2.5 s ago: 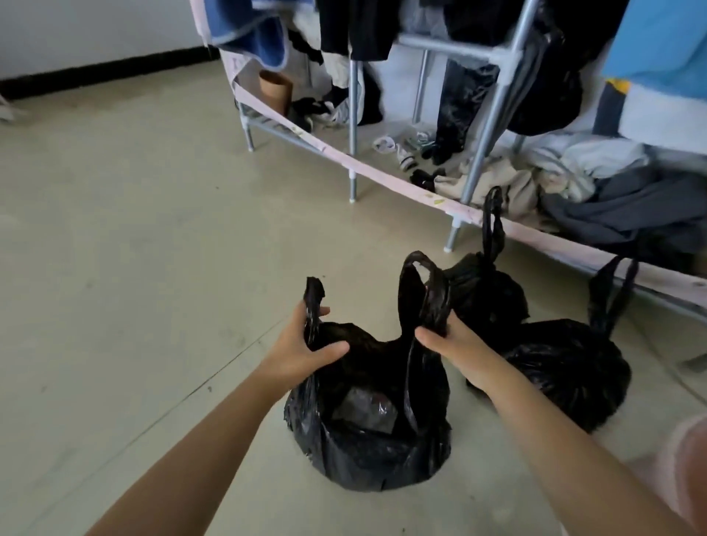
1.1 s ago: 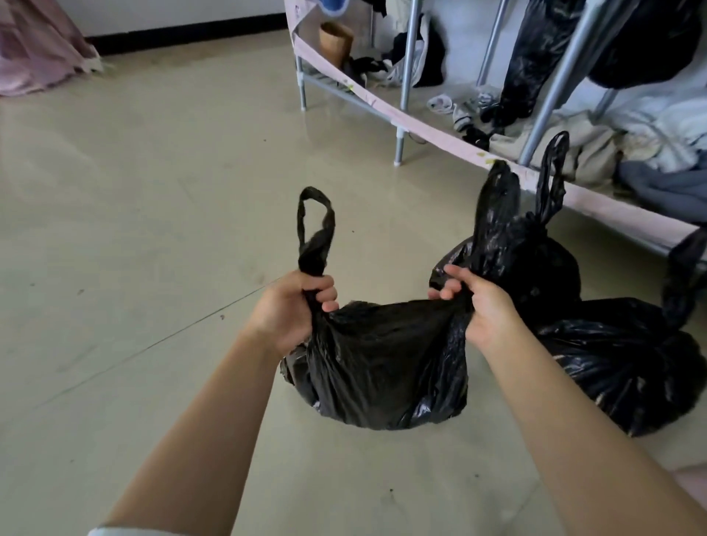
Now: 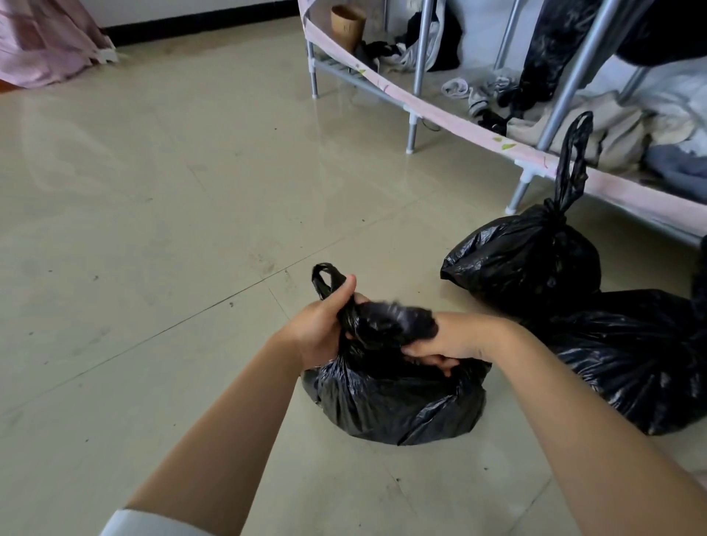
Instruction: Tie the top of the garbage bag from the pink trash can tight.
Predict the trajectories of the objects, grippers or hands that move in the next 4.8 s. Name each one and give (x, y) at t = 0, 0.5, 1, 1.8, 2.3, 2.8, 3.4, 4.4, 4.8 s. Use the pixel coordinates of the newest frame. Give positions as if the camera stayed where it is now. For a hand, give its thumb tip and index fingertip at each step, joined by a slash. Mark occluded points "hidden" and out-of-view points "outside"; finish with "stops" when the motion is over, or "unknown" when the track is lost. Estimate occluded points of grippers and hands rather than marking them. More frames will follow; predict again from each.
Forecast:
black garbage bag: (395, 392) (397, 371) (405, 383) (416, 365) (400, 374) (383, 380) (381, 372) (336, 390) (355, 404)
left hand: (358, 277)/(379, 312) (363, 300)/(384, 294) (373, 294)/(392, 283) (333, 251)/(346, 280) (304, 331)/(284, 364) (314, 372)/(296, 332) (317, 283)/(334, 301) (379, 342)/(355, 366) (401, 352)/(370, 384)
right hand: (399, 350)/(414, 361) (414, 305)/(405, 302) (409, 361)/(403, 360) (501, 221)/(496, 247) (480, 324)/(506, 342) (410, 372)/(437, 378) (448, 356)/(450, 363) (455, 284)/(440, 273) (418, 346)/(392, 335)

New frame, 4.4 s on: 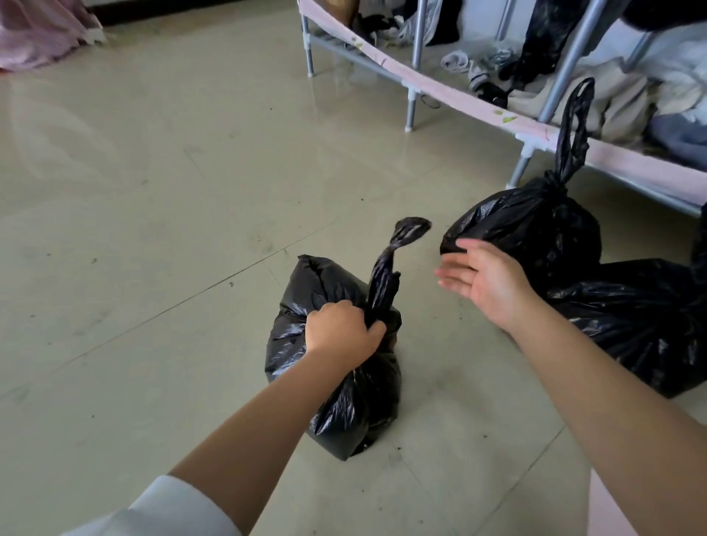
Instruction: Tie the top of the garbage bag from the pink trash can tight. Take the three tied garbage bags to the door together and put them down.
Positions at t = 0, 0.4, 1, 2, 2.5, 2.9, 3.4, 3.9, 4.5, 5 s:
black garbage bag: (337, 359) (356, 373) (369, 395) (372, 372) (365, 392) (372, 395) (370, 399) (372, 390) (371, 390) (390, 329)
left hand: (379, 312)/(355, 336) (401, 321)/(370, 353) (375, 309)/(385, 329) (364, 346)/(344, 329) (325, 315)/(334, 311) (353, 330)/(362, 325) (351, 344)/(346, 340) (305, 335)/(304, 353) (337, 272)/(336, 276) (449, 153)/(459, 165)
right hand: (455, 253)/(439, 243) (418, 316)/(392, 307) (414, 292)/(448, 322) (395, 342)/(365, 314) (376, 350)/(373, 359) (387, 323)/(380, 335) (376, 335)/(351, 329) (403, 341)/(395, 341) (434, 325)/(415, 324) (628, 219)/(619, 233)

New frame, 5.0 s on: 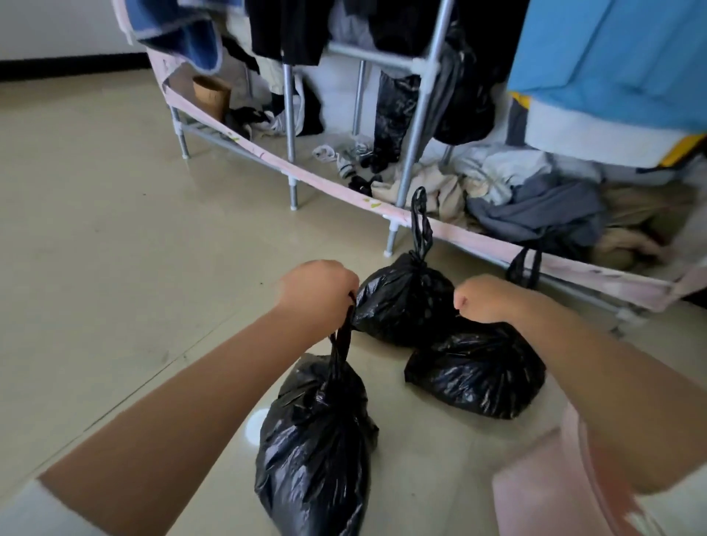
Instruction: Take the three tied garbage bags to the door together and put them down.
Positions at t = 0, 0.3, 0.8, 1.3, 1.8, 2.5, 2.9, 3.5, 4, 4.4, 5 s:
black garbage bag: (317, 448) (362, 395) (373, 356) (362, 352) (335, 355) hidden hidden outside outside outside outside
black garbage bag: (404, 301) (404, 301) (404, 301) (392, 298) (377, 275) outside outside outside outside outside outside
black garbage bag: (477, 367) (481, 362) (477, 350) (461, 356) (457, 332) hidden hidden outside outside outside outside
left hand: (337, 282)/(346, 285) (393, 293)/(397, 302) (375, 258)/(379, 265) (354, 265)/(363, 271) (306, 257)/(319, 261) unknown
right hand: (465, 304)/(463, 310) (522, 273)/(533, 254) (451, 232)/(433, 230) (422, 239)/(417, 237) (427, 242)/(393, 227) unknown

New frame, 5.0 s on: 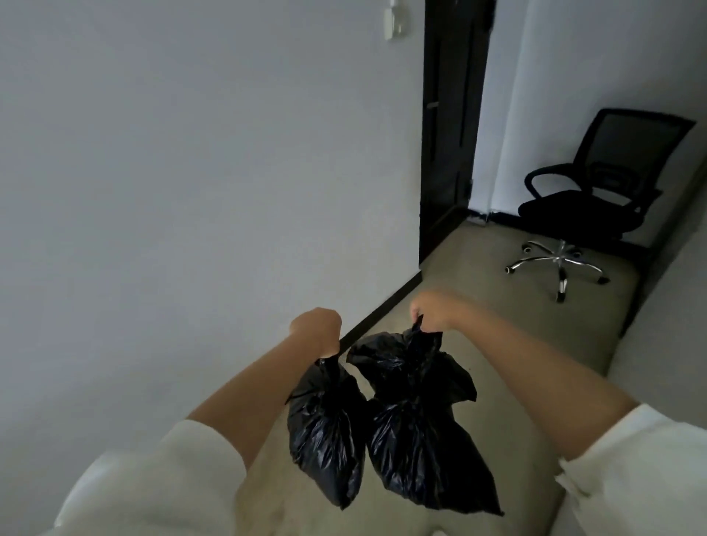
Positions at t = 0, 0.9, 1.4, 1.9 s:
black garbage bag: (327, 431) (416, 243) (410, 257) (407, 280)
black garbage bag: (409, 367) (429, 219) (418, 246) (415, 268)
black garbage bag: (429, 459) (451, 236) (436, 256) (433, 279)
left hand: (323, 339)/(330, 341) (405, 237)/(407, 240) (408, 259)/(407, 262) (410, 285)/(407, 287)
right hand: (428, 320)/(415, 323) (448, 220)/(447, 213) (435, 249)/(438, 254) (431, 267)/(433, 272)

